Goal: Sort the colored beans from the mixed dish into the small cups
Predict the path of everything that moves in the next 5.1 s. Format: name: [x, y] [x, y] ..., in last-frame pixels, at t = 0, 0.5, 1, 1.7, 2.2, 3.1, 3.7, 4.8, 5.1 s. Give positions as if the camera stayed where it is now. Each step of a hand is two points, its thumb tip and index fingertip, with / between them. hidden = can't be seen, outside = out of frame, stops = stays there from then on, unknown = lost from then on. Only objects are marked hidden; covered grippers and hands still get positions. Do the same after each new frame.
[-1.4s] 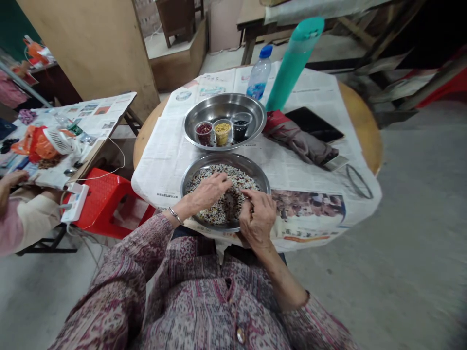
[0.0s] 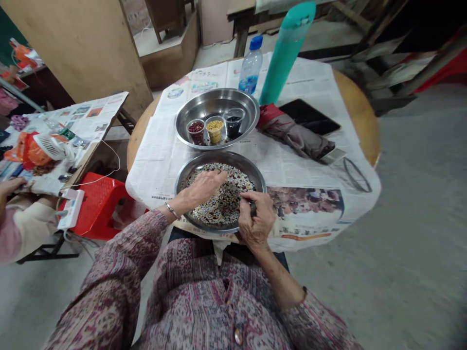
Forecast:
mixed beans and white grains: [221, 194] [220, 199] [220, 188] [218, 185] [220, 196] [222, 194] [215, 194] [214, 189] [215, 185]
left hand: [221, 181]/[225, 182] [228, 193]/[233, 183] [220, 210]/[225, 213] [226, 199]/[234, 200] [221, 180]/[226, 181] [231, 209]/[233, 186] [193, 195]/[203, 195] [203, 197]/[203, 201] [201, 196]/[203, 196]
right hand: [245, 200]/[240, 198] [244, 199]/[238, 198] [243, 200]/[238, 199] [243, 200]/[239, 197] [243, 200]/[239, 196] [241, 200]/[236, 197] [233, 197]/[230, 185] [215, 212]/[213, 202] [209, 196]/[206, 196]

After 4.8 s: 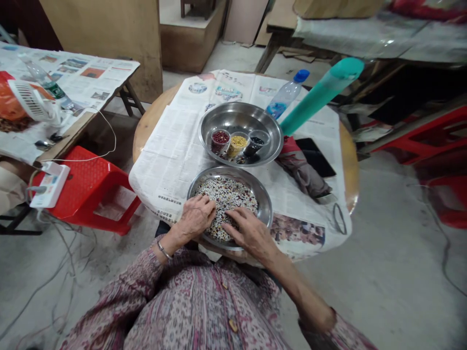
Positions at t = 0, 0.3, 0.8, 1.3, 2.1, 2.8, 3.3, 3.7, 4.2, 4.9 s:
left hand: [215, 208]/[212, 211] [213, 206]/[214, 206] [212, 208]/[214, 208] [212, 207]/[213, 208] [213, 209]/[213, 210] [206, 204]/[215, 203] [203, 200]/[214, 192] [211, 221]/[216, 196] [219, 193]/[226, 187] [232, 235]/[237, 232]
right hand: [224, 224]/[223, 214] [220, 207]/[216, 206] [222, 217]/[215, 215] [251, 167]/[246, 167] [259, 138]/[256, 140] [220, 210]/[219, 213] [208, 211]/[205, 205] [233, 216]/[238, 202] [236, 195]/[229, 187] [253, 217]/[241, 206]

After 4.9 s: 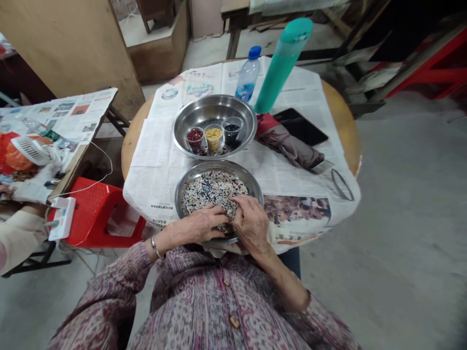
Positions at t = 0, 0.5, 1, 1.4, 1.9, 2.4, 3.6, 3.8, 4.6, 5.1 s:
mixed beans and white grains: [215, 195] [218, 205] [217, 201] [216, 195] [217, 195] [215, 196] [216, 201] stops
left hand: [225, 231]/[229, 226] [217, 205]/[224, 183] [201, 209]/[205, 212] [218, 216]/[222, 216] [219, 202]/[225, 202] [224, 224]/[227, 226] [207, 205]/[215, 204] [206, 215]/[213, 215] [210, 215]/[212, 215] [210, 216]/[211, 217]
right hand: [241, 208]/[228, 200] [240, 208]/[229, 200] [239, 208]/[229, 201] [240, 207]/[230, 201] [240, 207]/[230, 201] [240, 207]/[230, 201] [230, 207]/[225, 205] [228, 209]/[223, 210] [193, 139]/[192, 140] [193, 139]/[192, 141]

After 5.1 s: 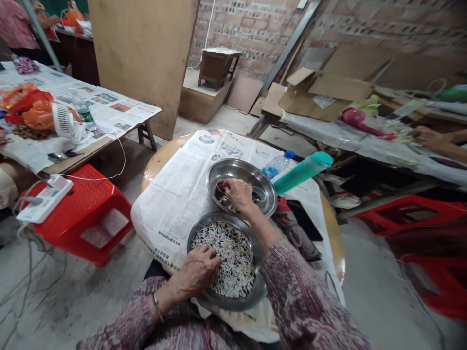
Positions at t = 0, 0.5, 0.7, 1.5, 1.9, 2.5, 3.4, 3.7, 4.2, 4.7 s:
mixed beans and white grains: [225, 257] [225, 257] [228, 250] [227, 247] [223, 254] [223, 252] [227, 254] [230, 249] [230, 257] [230, 250]
left hand: [217, 267]/[217, 268] [213, 257]/[222, 259] [211, 257]/[223, 253] [212, 255]/[224, 249] [211, 255]/[224, 250] [215, 253]/[225, 246] [227, 263]/[233, 240] [228, 267]/[234, 270] [233, 247]/[235, 247] [235, 272]/[240, 275]
right hand: [226, 186]/[222, 186] [233, 241]/[227, 241] [216, 274]/[209, 276] [221, 276]/[216, 276] [238, 244]/[234, 239] [237, 258]/[227, 253] [250, 276]/[241, 269] [258, 280]/[249, 273] stops

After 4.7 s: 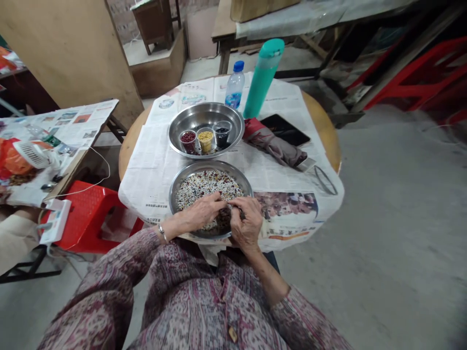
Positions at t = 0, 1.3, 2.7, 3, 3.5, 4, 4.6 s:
mixed beans and white grains: [209, 194] [204, 208] [209, 204] [203, 204] [201, 199] [203, 204] [202, 206]
left hand: [219, 210]/[226, 211] [186, 207]/[191, 207] stops
right hand: [236, 206]/[228, 205] [232, 210]/[227, 208] [190, 203]/[182, 195] [215, 203]/[210, 208] [201, 223]/[198, 224] [216, 196]/[212, 195] [204, 191]/[198, 193]

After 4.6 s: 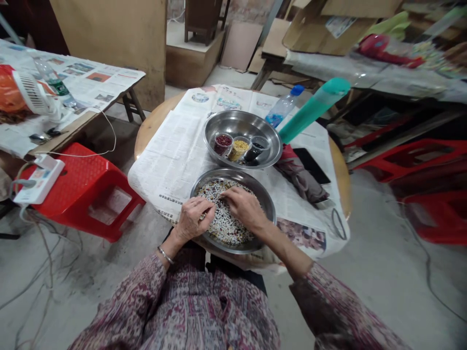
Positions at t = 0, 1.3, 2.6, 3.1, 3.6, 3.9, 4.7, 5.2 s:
mixed beans and white grains: [226, 212] [231, 208] [227, 207] [232, 206] [231, 207] [230, 208] [235, 199] [235, 208]
left hand: [213, 207]/[215, 213] [214, 206]/[215, 212] [211, 204]/[211, 211] [210, 205]/[210, 210] [214, 233]/[219, 204] [220, 209]/[229, 202] [227, 225]/[234, 223] [224, 195]/[229, 196]
right hand: [226, 197]/[217, 196] [234, 233]/[223, 234] [224, 211]/[217, 210] [218, 209]/[207, 206] [236, 230]/[236, 212] [231, 209]/[225, 203] [247, 213]/[234, 203] [257, 216]/[246, 207]

